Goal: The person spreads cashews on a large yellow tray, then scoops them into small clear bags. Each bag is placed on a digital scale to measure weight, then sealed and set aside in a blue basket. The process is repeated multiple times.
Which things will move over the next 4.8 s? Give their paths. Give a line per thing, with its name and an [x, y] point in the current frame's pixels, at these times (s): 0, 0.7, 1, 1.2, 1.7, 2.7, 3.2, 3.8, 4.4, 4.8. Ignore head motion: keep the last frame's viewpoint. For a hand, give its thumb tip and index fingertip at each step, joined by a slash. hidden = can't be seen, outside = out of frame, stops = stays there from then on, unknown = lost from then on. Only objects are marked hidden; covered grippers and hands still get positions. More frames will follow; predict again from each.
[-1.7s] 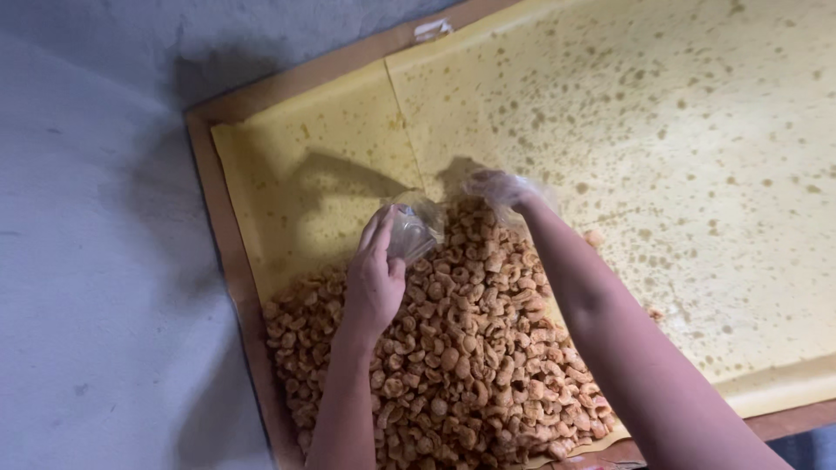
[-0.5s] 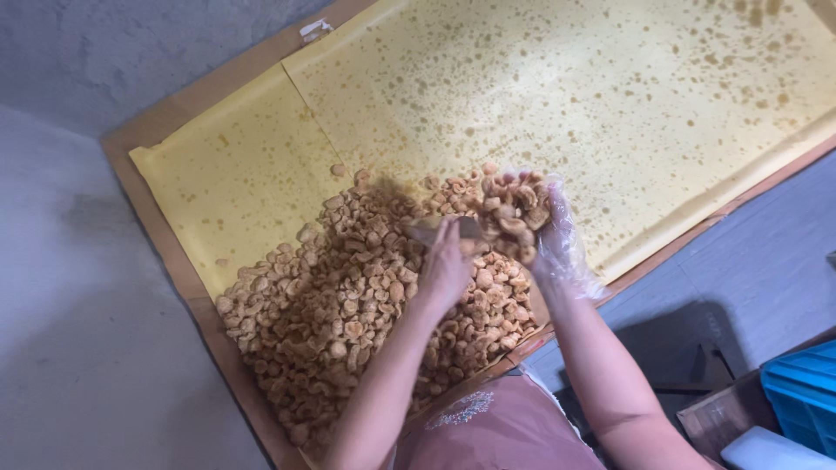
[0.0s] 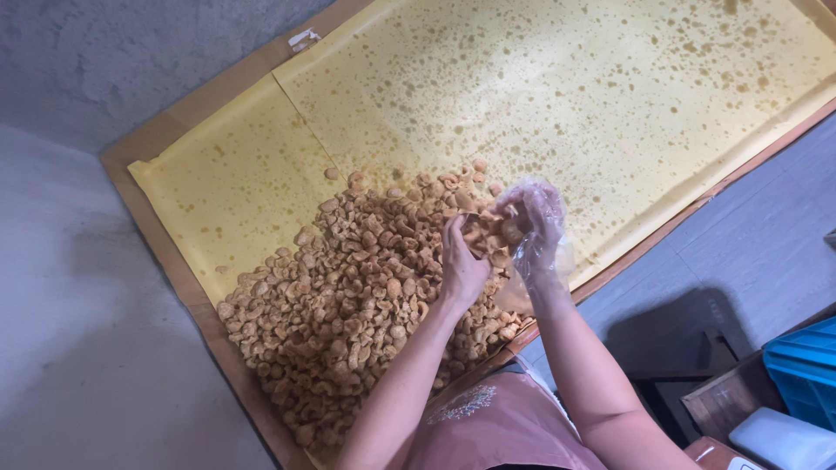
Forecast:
clear plastic pouch: [485, 244] [445, 235] [413, 228] [410, 229] [462, 235] [473, 222] [437, 226] [455, 225] [481, 230] [472, 240]
handful of golden cashews: [499, 231] hidden hidden hidden [516, 204] hidden hidden [501, 208] hidden hidden
left hand: [492, 254]/[456, 213] [441, 251]/[431, 212] [412, 247]/[394, 204] [402, 256]/[383, 205] [463, 266]/[445, 216] [468, 243]/[464, 202] [423, 249]/[426, 208] [449, 255]/[446, 205] [480, 250]/[466, 207] [465, 258]/[461, 224]
right hand: [531, 197]/[524, 197] [548, 208]/[544, 213] [496, 222]/[487, 239] [466, 218]/[467, 231] [549, 168]/[510, 168] [557, 185]/[549, 185] [466, 188]/[466, 193] [516, 176]/[491, 188] [511, 216]/[497, 195] [490, 245]/[470, 234]

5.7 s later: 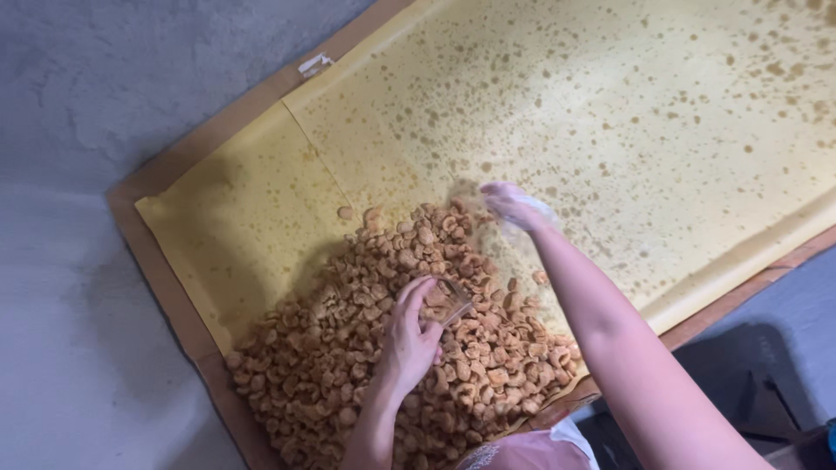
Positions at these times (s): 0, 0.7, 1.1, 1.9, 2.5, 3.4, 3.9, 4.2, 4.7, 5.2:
clear plastic pouch: [444, 303] [453, 306] [499, 316] [493, 328] [651, 462] outside outside outside outside outside
left hand: [435, 322]/[430, 279] [447, 335]/[441, 283] [496, 335]/[496, 286] [481, 346]/[483, 301] outside/[677, 459] outside outside outside outside outside
right hand: [485, 200]/[481, 189] [499, 275]/[499, 267] [534, 304]/[539, 282] [549, 302]/[549, 286] [709, 456]/[700, 424] outside outside outside outside outside

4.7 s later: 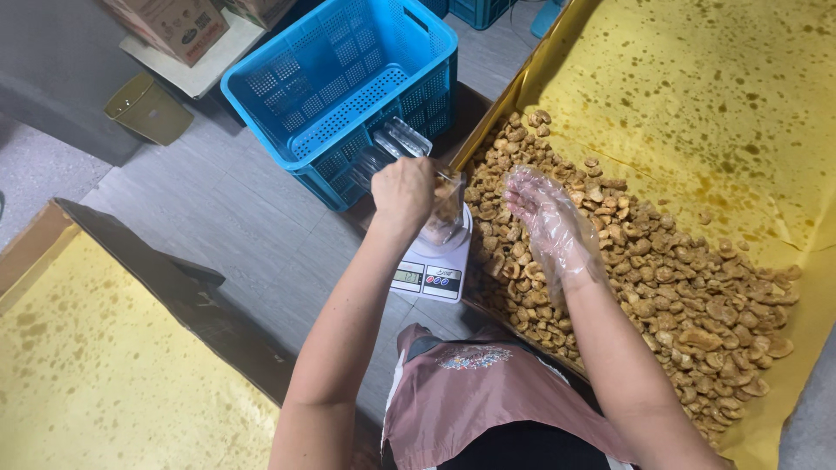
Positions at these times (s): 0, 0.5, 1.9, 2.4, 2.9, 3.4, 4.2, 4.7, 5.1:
clear plastic pouch: [443, 209] [442, 207] [435, 197] [434, 197] [438, 190] [471, 297] [469, 306] stops
left hand: [420, 177]/[422, 179] [444, 215]/[449, 152] [425, 181]/[430, 176] [437, 177]/[428, 168] [433, 183]/[425, 176] [459, 231]/[442, 234] [477, 248]/[480, 236] [476, 218]/[477, 223] [463, 245]/[441, 249]
right hand: [526, 186]/[519, 172] [656, 181]/[649, 172] [474, 201]/[462, 192] [566, 187]/[529, 192] [563, 159]/[545, 161] [560, 229]/[477, 207] [545, 256]/[491, 224] [522, 231]/[478, 200] [472, 241]/[457, 217]

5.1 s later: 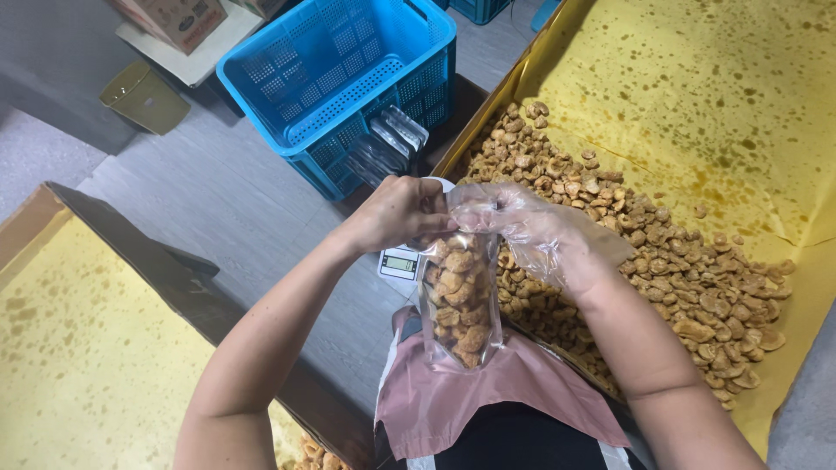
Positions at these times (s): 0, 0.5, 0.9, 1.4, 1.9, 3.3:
clear plastic pouch: [458, 287] [455, 292] [459, 292] [452, 295] [449, 293] [355, 133]
left hand: [455, 226]/[433, 229] [443, 228]/[424, 226] [447, 226]/[447, 203] [464, 238]/[458, 221] [404, 237]/[387, 239] [355, 113]/[358, 90]
right hand: [463, 219]/[450, 197] [454, 218]/[448, 214] [484, 220]/[465, 209] [468, 227]/[465, 225] [462, 226]/[463, 224] [364, 91]/[364, 86]

